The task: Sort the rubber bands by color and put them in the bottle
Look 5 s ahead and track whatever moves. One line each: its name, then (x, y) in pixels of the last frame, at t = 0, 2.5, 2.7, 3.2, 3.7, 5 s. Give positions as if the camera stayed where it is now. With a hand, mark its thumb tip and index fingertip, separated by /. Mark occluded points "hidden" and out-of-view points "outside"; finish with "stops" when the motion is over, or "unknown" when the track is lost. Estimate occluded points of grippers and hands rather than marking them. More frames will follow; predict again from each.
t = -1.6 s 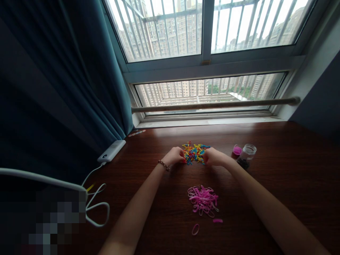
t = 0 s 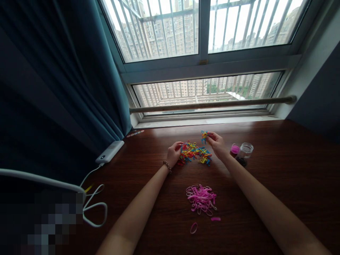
clear plastic bottle: (244, 154) (244, 154) (244, 155) (238, 155) (231, 174) (228, 193)
bunch of pink rubber bands: (201, 198) (201, 198) (201, 198) (201, 198) (201, 198) (210, 199)
left hand: (183, 147)/(184, 144) (181, 159)/(182, 162) (180, 159)/(181, 158) (181, 161)/(183, 159) (197, 211)/(197, 184) (210, 190)/(208, 191)

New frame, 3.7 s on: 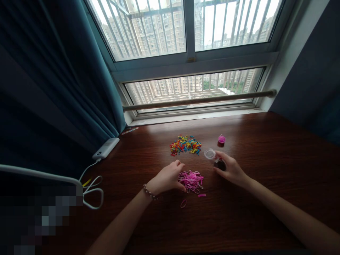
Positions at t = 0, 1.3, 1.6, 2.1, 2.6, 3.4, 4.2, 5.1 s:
clear plastic bottle: (215, 159) (212, 175) (213, 175) (213, 174) (213, 173) (183, 169) (174, 167) (185, 169)
bunch of pink rubber bands: (191, 181) (196, 179) (197, 180) (198, 179) (198, 179) (196, 181) (193, 181) (196, 169)
left hand: (186, 191)/(186, 170) (195, 171)/(194, 173) (201, 171)/(200, 170) (200, 168)/(200, 168) (200, 168)/(200, 168) (186, 175)/(184, 167) (173, 172)/(172, 162) (184, 174)/(184, 164)
right hand: (216, 167)/(213, 153) (220, 182)/(212, 170) (219, 182)/(212, 169) (218, 182)/(211, 168) (218, 180)/(212, 167) (200, 194)/(198, 174) (191, 182)/(190, 182) (195, 165)/(196, 165)

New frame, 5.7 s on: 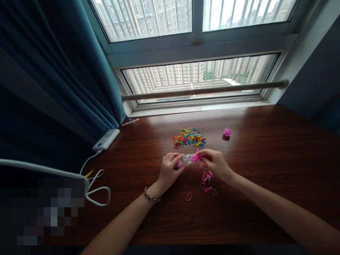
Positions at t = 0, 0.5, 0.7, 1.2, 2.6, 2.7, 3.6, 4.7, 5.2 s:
clear plastic bottle: (185, 160) (187, 161) (186, 158) (177, 156) (181, 158) (181, 158) (187, 163) stops
bunch of pink rubber bands: (195, 158) (193, 161) (188, 158) (179, 157) (181, 160) (181, 160) (184, 165) (186, 165) (187, 165)
left hand: (185, 166)/(185, 155) (187, 167)/(187, 157) (185, 164)/(184, 155) (178, 160)/(176, 152) (182, 162)/(180, 154) (182, 162)/(180, 154) (188, 169)/(187, 158) stops
right hand: (200, 158)/(197, 155) (199, 158)/(197, 157) (205, 152)/(198, 149) (210, 169)/(207, 165) (204, 184)/(199, 164) (202, 178)/(199, 169) (197, 159)/(198, 159) (202, 157)/(197, 155) (201, 158)/(198, 150)

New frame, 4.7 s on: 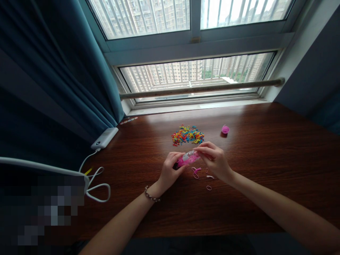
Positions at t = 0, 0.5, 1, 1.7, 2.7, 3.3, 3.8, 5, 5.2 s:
clear plastic bottle: (186, 159) (187, 159) (187, 159) (203, 158) (242, 154) (243, 154) hidden (247, 155) (240, 163)
bunch of pink rubber bands: (185, 161) (186, 161) (185, 160) (201, 160) (239, 157) (241, 157) hidden (252, 158) (245, 166)
left hand: (187, 165)/(186, 155) (188, 166)/(187, 156) (187, 165)/(186, 155) (195, 175)/(193, 158) (209, 166)/(207, 169) (216, 191)/(216, 181) (210, 178)/(209, 181) (214, 174)/(214, 175) (215, 167)/(214, 166)
right hand: (200, 153)/(195, 150) (199, 153)/(196, 146) (197, 153)/(196, 143) (206, 164)/(205, 150) (245, 156)/(246, 145) (246, 157)/(247, 145) unknown

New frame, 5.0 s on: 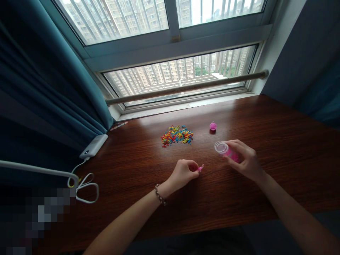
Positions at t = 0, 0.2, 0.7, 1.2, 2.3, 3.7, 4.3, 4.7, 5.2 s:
clear plastic bottle: (227, 152) (221, 160) (214, 165) (215, 164) (216, 128) stops
bunch of pink rubber bands: (231, 154) (226, 162) (220, 166) (219, 165) (215, 130) stops
left hand: (200, 172)/(200, 173) (199, 166)/(199, 165) (202, 162)/(201, 162) (204, 161)/(205, 161) (163, 143)/(164, 142) (168, 148)/(173, 146) (168, 148)/(172, 148) (168, 148)/(170, 148) (164, 145)/(168, 143)
right hand: (225, 157)/(224, 145) (220, 165)/(214, 152) (216, 170)/(208, 157) (215, 169)/(208, 156) (215, 127)/(221, 120) (190, 140)/(187, 140) (190, 140)/(187, 140) (192, 138)/(190, 136) (190, 140)/(189, 135)

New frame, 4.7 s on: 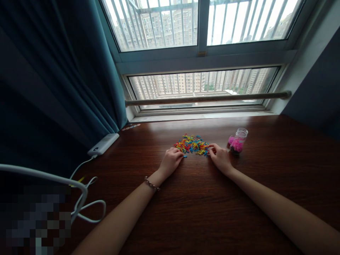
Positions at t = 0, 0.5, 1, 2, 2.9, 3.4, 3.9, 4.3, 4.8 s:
blue rubber band: (185, 156) (182, 156) (186, 167) (198, 196) stops
blue rubber band: hidden (206, 152) (207, 152) (195, 173) stops
blue rubber band: hidden hidden hidden hidden hidden hidden (207, 151) (193, 171) (195, 177)
left hand: (183, 157)/(184, 158) (179, 153)/(183, 152) (188, 161)/(191, 162) (175, 152)/(178, 151) (176, 152)/(176, 152) (193, 168)/(196, 167) (184, 156)/(187, 155) (184, 158)/(190, 152) (191, 163)/(194, 152)
right hand: (210, 150)/(208, 148) (208, 152)/(207, 146) (210, 149)/(206, 146) (207, 153)/(202, 152) (208, 152)/(206, 150) (208, 154)/(204, 153) (208, 151)/(206, 150) (197, 170)/(192, 170) (206, 153)/(201, 151)

